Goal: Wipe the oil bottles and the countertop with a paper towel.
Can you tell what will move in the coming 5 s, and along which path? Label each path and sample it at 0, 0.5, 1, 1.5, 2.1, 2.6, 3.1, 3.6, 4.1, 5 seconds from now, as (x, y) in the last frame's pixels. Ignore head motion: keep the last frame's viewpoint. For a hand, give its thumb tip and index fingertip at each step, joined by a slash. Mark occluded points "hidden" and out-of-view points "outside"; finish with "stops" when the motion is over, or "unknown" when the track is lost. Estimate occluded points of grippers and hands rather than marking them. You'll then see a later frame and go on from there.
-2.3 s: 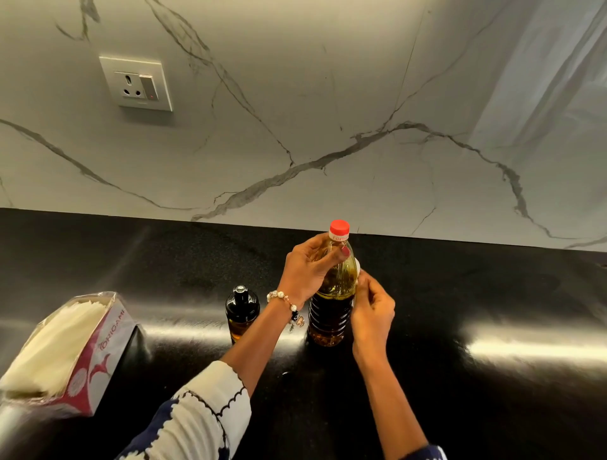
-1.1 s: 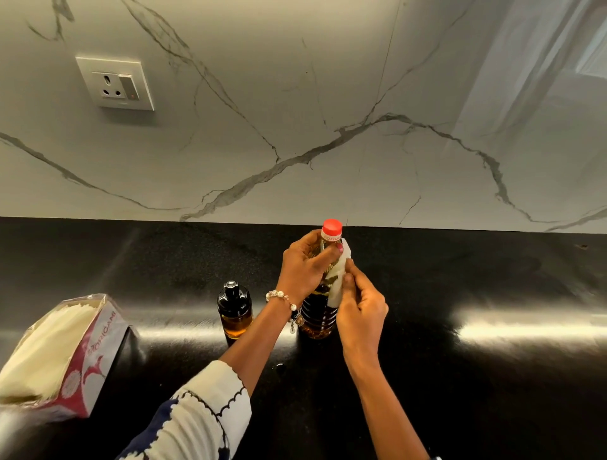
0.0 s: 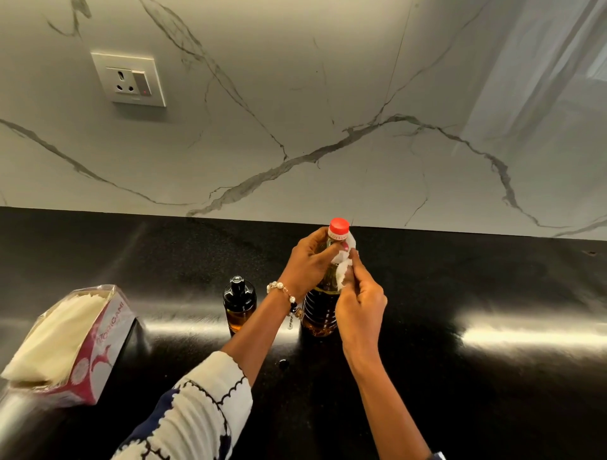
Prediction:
crumpled white paper towel: (345, 261) (368, 269) (346, 247) (342, 246) (346, 244) (344, 257) (342, 270) (356, 251) (353, 257) (362, 247)
left hand: (342, 244)/(349, 235) (343, 232)/(329, 214) (352, 228)/(340, 217) (345, 227)/(344, 216) (348, 226)/(352, 218) (348, 226)/(352, 219) (348, 228)/(355, 219) (348, 227)/(353, 205) (348, 227)/(350, 212) (349, 229)/(351, 218)
right hand: (347, 272)/(355, 248) (379, 270)/(383, 257) (348, 255)/(348, 238) (354, 249)/(334, 245) (353, 237)/(334, 233) (353, 233)/(330, 232) (363, 269)/(358, 251) (362, 249)/(340, 247) (373, 241)/(344, 243) (367, 245)/(366, 236)

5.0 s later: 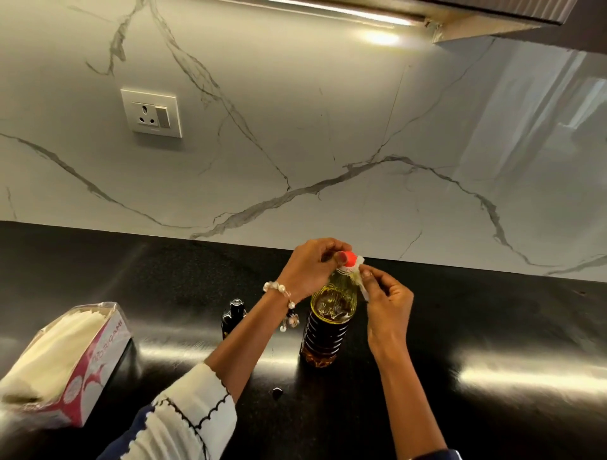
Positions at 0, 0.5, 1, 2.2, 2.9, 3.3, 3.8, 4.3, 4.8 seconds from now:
large oil bottle with red cap: (331, 313) (331, 312) (329, 309) (328, 311) (328, 311) (328, 313) (327, 304) (317, 296) (315, 290)
crumpled white paper towel: (358, 275) (348, 287) (351, 291) (363, 283) (341, 262) (354, 295) (340, 322) hidden hidden
left hand: (347, 258)/(349, 247) (354, 268)/(341, 250) (353, 267)/(340, 249) (307, 240)/(319, 246) (301, 233)/(329, 260) (350, 292)/(341, 264) (344, 276)/(334, 258) (323, 268)/(313, 250) (325, 260)/(312, 248)
right hand: (364, 274)/(362, 265) (355, 292)/(360, 275) (358, 298)/(359, 281) (373, 283)/(383, 269) (357, 274)/(351, 257) (353, 312)/(360, 289) (340, 339)/(350, 301) (336, 312)/(334, 302) (333, 301)/(330, 291)

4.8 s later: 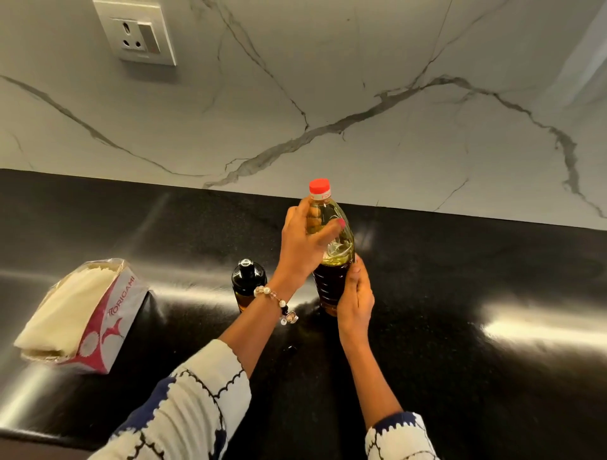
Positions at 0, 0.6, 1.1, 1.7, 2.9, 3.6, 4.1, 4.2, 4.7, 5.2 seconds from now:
large oil bottle with red cap: (332, 253) (328, 254) (332, 265) (347, 277) (308, 263) (316, 265) (324, 267) (324, 268) (330, 278) (317, 272)
crumpled white paper towel: hidden (365, 268) (362, 292) (359, 318) (337, 284) (341, 283) (356, 285) (357, 283) (356, 276) (355, 267)
left hand: (346, 219)/(331, 202) (337, 226)/(327, 210) (351, 237)/(337, 215) (373, 264)/(354, 219) (301, 208)/(306, 212) (324, 212)/(325, 217) (324, 220)/(331, 214) (326, 226)/(332, 207) (335, 232)/(337, 235) (314, 229)/(318, 233)
right hand: (354, 264)/(352, 251) (350, 253)/(342, 238) (358, 267)/(356, 246) (360, 310)/(359, 297) (331, 300)/(341, 274) (317, 306)/(346, 272) (343, 294)/(348, 275) (347, 291)/(350, 272) (352, 288)/(341, 267) (335, 275)/(334, 242)

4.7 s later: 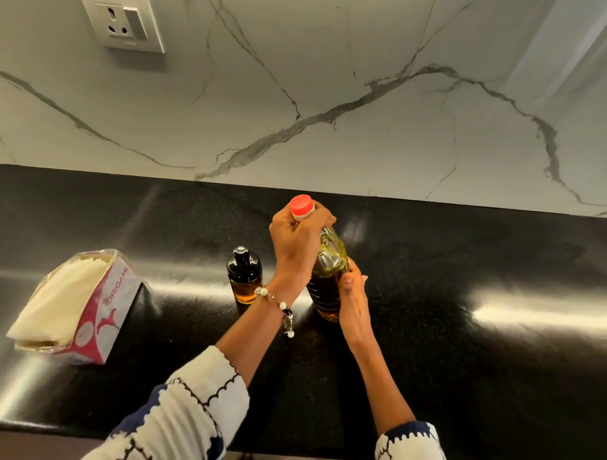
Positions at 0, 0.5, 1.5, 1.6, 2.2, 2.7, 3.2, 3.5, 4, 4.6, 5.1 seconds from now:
large oil bottle with red cap: (324, 261) (311, 256) (330, 269) (330, 265) (321, 256) (310, 227) (288, 213) (284, 212) (360, 239) (393, 255) (390, 258)
crumpled white paper towel: (349, 259) (349, 250) hidden hidden hidden hidden (386, 283) (337, 288) (415, 293) (382, 308) (282, 264)
left hand: (329, 216)/(330, 219) (308, 214)/(312, 219) (340, 224)/(346, 224) (343, 220)/(341, 215) (336, 240)/(306, 219) (327, 213)/(293, 198) (304, 204)/(267, 186) (301, 206)/(263, 184) (385, 238)/(351, 207) (413, 274)/(377, 217) (226, 236)/(225, 230)
right hand: (346, 271)/(334, 253) (329, 256)/(327, 227) (360, 246)/(320, 248) (358, 250)/(324, 253) (362, 268)/(325, 274) (381, 273)/(329, 270) (394, 293)/(389, 285) (347, 308)/(340, 284) (420, 300)/(412, 298) (389, 300)/(380, 301) (279, 265)/(280, 258)

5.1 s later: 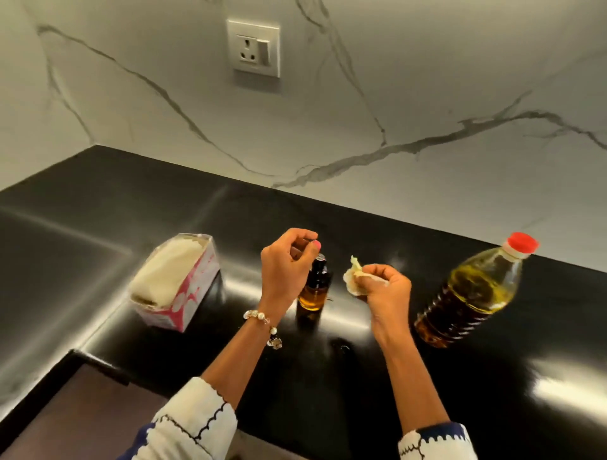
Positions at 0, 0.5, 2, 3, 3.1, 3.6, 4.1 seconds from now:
crumpled white paper towel: (358, 279) (307, 251) (335, 262) (319, 250) (319, 251) (324, 279) (324, 250)
left hand: (316, 242)/(316, 237) (319, 275)/(317, 257) (321, 280)/(316, 254) (317, 281)/(315, 256) (317, 280)/(315, 255) (317, 278)/(318, 252) (312, 266)/(307, 254)
right hand: (354, 279)/(358, 273) (299, 258)/(313, 249) (344, 267)/(340, 257) (330, 260)/(319, 254) (331, 262)/(319, 254) (329, 286)/(324, 278) (329, 258)/(325, 252)

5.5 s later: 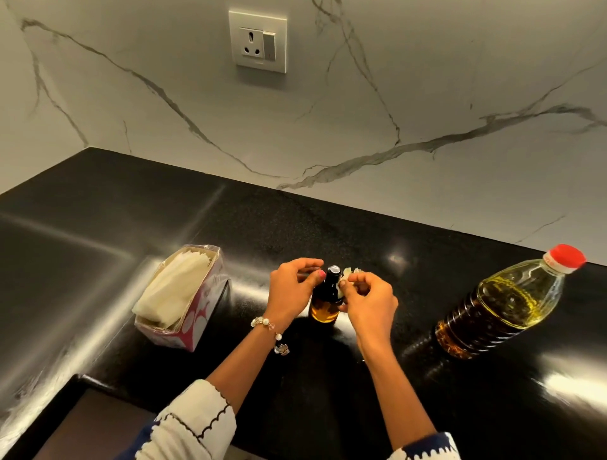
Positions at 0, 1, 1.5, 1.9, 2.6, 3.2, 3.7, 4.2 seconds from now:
crumpled white paper towel: (347, 279) (357, 266) (341, 268) (339, 268) (332, 276) (320, 275) (328, 253) (374, 275)
left hand: (322, 274)/(323, 262) (334, 290)/(326, 263) (336, 287)/(328, 264) (337, 289)/(329, 265) (338, 290)/(328, 271) (336, 290)/(328, 270) stops
right hand: (343, 280)/(342, 280) (362, 272)/(357, 261) (331, 280)/(334, 284) (333, 282)/(334, 260) (339, 279)/(320, 272) (330, 275)/(323, 265) (341, 269)/(336, 255) (380, 284)/(381, 270)

